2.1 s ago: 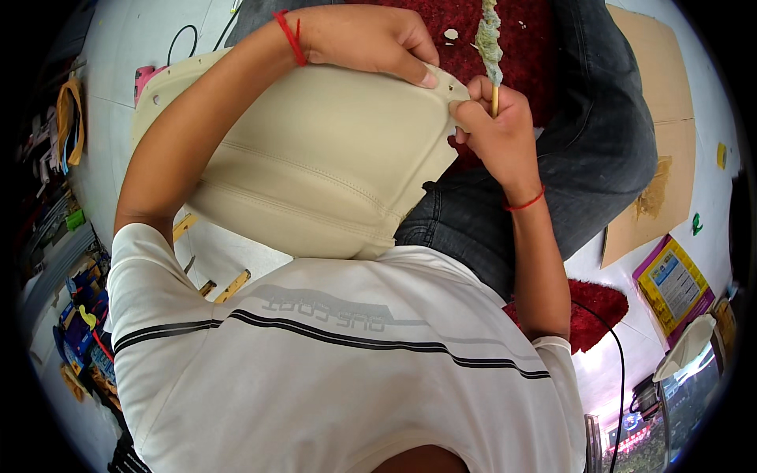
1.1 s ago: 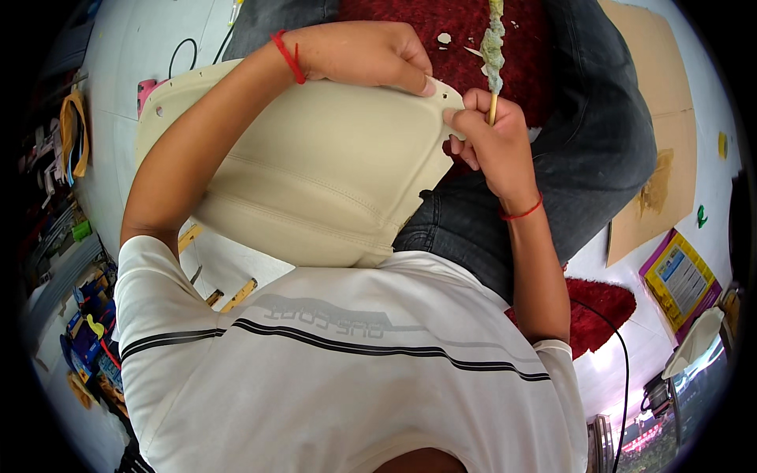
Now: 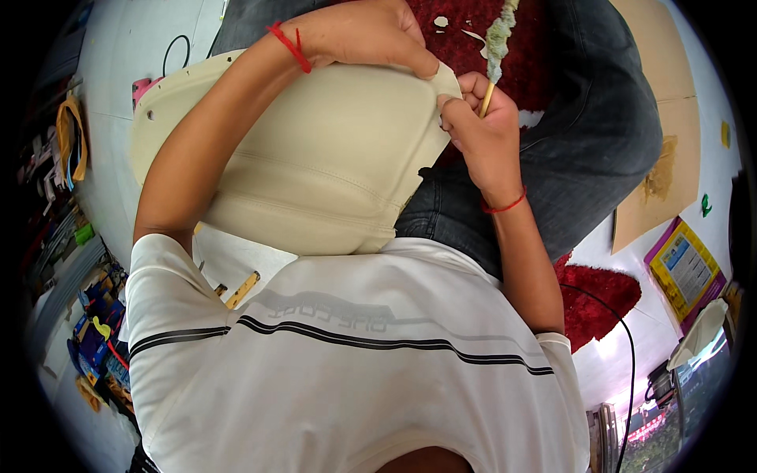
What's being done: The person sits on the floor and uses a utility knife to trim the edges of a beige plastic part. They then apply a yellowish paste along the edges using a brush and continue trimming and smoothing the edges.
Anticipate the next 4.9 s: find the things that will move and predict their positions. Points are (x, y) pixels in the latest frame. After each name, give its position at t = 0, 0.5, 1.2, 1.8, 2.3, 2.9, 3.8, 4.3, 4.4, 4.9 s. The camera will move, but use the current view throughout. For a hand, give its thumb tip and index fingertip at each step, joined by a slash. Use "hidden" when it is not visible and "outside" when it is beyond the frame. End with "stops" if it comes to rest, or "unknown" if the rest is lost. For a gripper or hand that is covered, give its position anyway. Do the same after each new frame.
beige plastic car door panel: (302, 149) (297, 150) (316, 146) (293, 134) (300, 138) (325, 134) (328, 144) (305, 170) (326, 152) (292, 154)
glue-caked wooden brush: (498, 43) (489, 50) (423, 10) outside outside (452, 13) (392, 3) outside (432, 8) (521, 54)
left hand: (425, 74)/(403, 86) (429, 83)/(403, 85) (371, 56)/(365, 45) (330, 31)/(330, 21) (319, 30)/(312, 24) (396, 60)/(351, 55) (373, 44)/(347, 46) (342, 53)/(362, 28) (368, 61)/(395, 34) (382, 68)/(417, 56)
right hand: (440, 99)/(442, 99) (436, 102)/(436, 90) (413, 85)/(421, 86) (379, 59)/(391, 72) (378, 54)/(403, 75) (409, 75)/(402, 103) (381, 72)/(393, 96) (381, 68)/(400, 91) (400, 71)/(398, 106) (462, 91)/(437, 96)

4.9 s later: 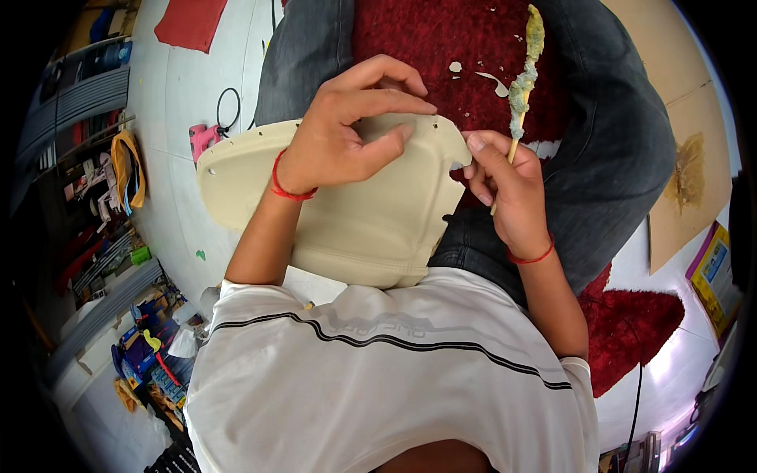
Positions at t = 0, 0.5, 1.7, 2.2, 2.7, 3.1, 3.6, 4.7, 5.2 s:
beige plastic car door panel: (337, 203) (337, 202) (338, 200) (338, 203) (341, 208) (342, 208) (340, 205) (350, 204) (353, 203)
glue-caked wooden brush: (522, 92) (517, 84) (471, 47) (431, 51) (454, 61) (466, 64) (476, 66) (543, 111) (512, 102)
left hand: (402, 128)/(428, 114) (404, 130)/(417, 123) (427, 129)/(430, 131) (415, 133)/(422, 128) (428, 140)/(423, 140) (439, 145)/(428, 144) (442, 146)/(430, 141) (428, 146)/(446, 139) (433, 145)/(451, 132)
right hand: (474, 137)/(455, 144) (456, 153)/(451, 151) (453, 139)/(453, 141) (442, 138)/(458, 138) (440, 145)/(442, 141) (452, 149)/(448, 144) (456, 155)/(452, 145) (469, 162)/(473, 154) (469, 155)/(473, 151)

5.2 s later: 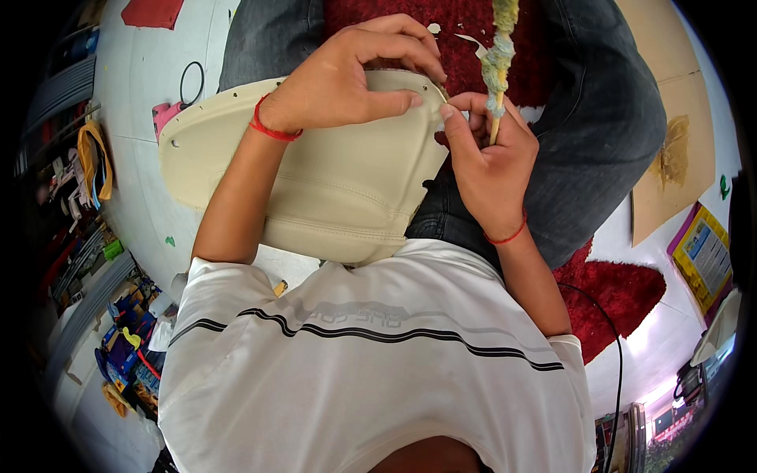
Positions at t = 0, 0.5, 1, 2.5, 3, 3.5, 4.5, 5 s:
beige plastic car door panel: (322, 166) (321, 169) (325, 168) (319, 164) (311, 165) (296, 172) (289, 152) (248, 135)
glue-caked wooden brush: (499, 59) (489, 73) (542, 52) (473, 49) (543, 48) (544, 60) (528, 58) outside
left hand: (411, 101)/(431, 87) (409, 100)/(428, 96) (412, 95)/(430, 86) (414, 65)/(419, 48) (412, 37)/(389, 46) (436, 17)/(410, 33) (124, 190)/(142, 192) (175, 207)/(180, 190)
right hand: (450, 113)/(455, 109) (451, 129)/(454, 123) (495, 101)/(492, 92) (474, 106)/(471, 101) (489, 100)/(498, 124) (519, 92)/(492, 82) (481, 96)/(477, 108) outside/(472, 3)

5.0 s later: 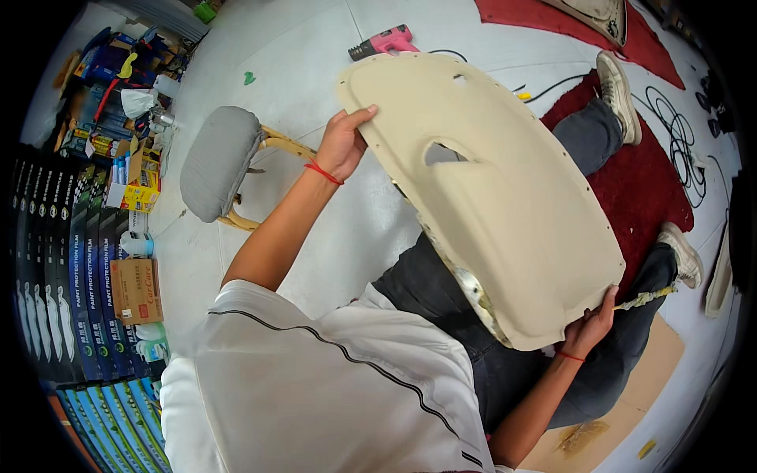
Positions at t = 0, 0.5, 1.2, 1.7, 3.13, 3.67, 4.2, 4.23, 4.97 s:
beige plastic car door panel: (497, 189) (519, 161) (513, 181) (507, 182) stops
glue-caked wooden brush: (642, 299) (648, 281) (651, 289) (649, 292) stops
left hand: (372, 104)/(383, 102) (379, 106)/(389, 90) (379, 99)/(377, 126) (381, 110)/(380, 118) (382, 115)/(369, 125) (383, 105)/(380, 119) (393, 99)/(379, 120) (391, 101)/(381, 121) (376, 121)/(388, 108)
right hand: (614, 290)/(605, 280) (632, 273)/(625, 263) (635, 281)/(628, 264) (634, 282)/(626, 268) stops

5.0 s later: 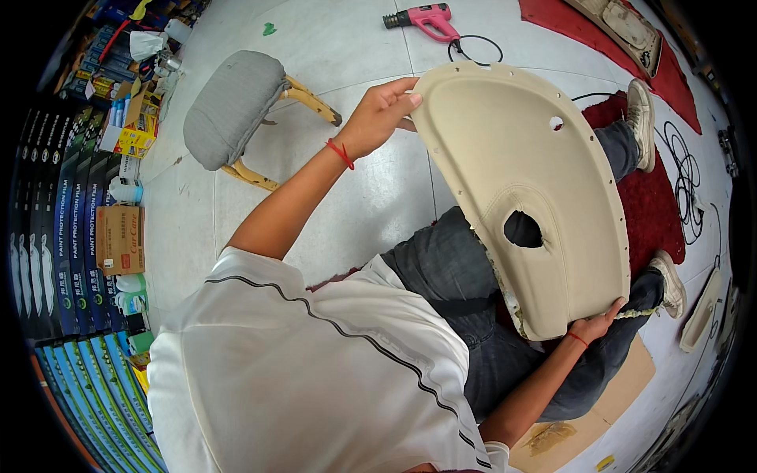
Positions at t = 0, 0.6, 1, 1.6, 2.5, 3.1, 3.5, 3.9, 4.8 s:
beige plastic car door panel: (530, 180) (536, 178) (536, 178) (536, 178) (537, 190) (544, 168) (582, 169) (562, 185) (546, 220)
glue-caked wooden brush: (633, 313) (630, 314) (630, 315) (628, 315) (627, 320) (593, 387) (572, 415) hidden hidden
left hand: (420, 93)/(430, 82) (413, 87)/(433, 96) (407, 76)/(436, 96) (442, 58)/(442, 88) (420, 85)/(427, 87) (420, 74)/(443, 79) (534, 78)/(538, 85) (505, 129)/(513, 129) (468, 191)/(466, 192)
right hand: (622, 298)/(615, 286) (619, 299)/(612, 286) (619, 299)/(612, 285) (619, 300)/(612, 286) (613, 302)/(608, 290) (650, 351)/(641, 344) (567, 410)/(563, 407) (485, 403)/(484, 405) (507, 325)/(510, 302)

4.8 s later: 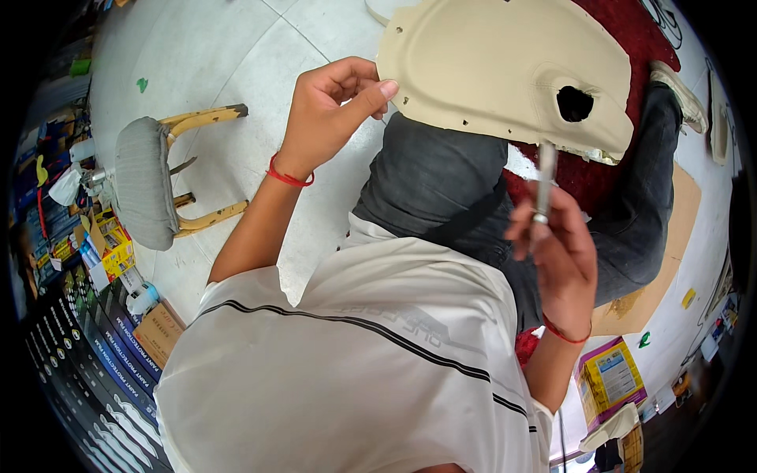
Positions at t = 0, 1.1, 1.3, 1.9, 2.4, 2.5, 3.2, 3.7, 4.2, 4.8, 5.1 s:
beige plastic car door panel: (520, 65) (529, 77) (527, 77) (528, 77) (524, 73) (523, 75) (522, 59) (522, 59) (529, 56) (518, 48) (538, 49)
silver utility knife: (544, 195) (466, 151) (455, 153) (451, 148) (494, 157) (499, 151) (586, 131) (685, 239) (678, 229) (687, 252) (667, 301)
left hand: (390, 83)/(393, 85) (396, 89)/(374, 93) (395, 90)/(369, 96) (397, 88)/(369, 97) (409, 98)/(399, 115) (405, 105)/(395, 125) (339, 97)/(319, 116) (538, 60)/(520, 55) (568, 134)/(574, 106) (547, 87)/(541, 58) unknown
right hand: (544, 230)/(533, 195) (486, 145)/(450, 141) (464, 141)/(428, 134) (467, 171)/(441, 148) (506, 169)/(475, 139) (511, 164)/(479, 137) (598, 166)/(571, 155) (685, 247)/(681, 227) (675, 238)/(672, 224) (683, 259)/(682, 243) (666, 302)/(669, 290)

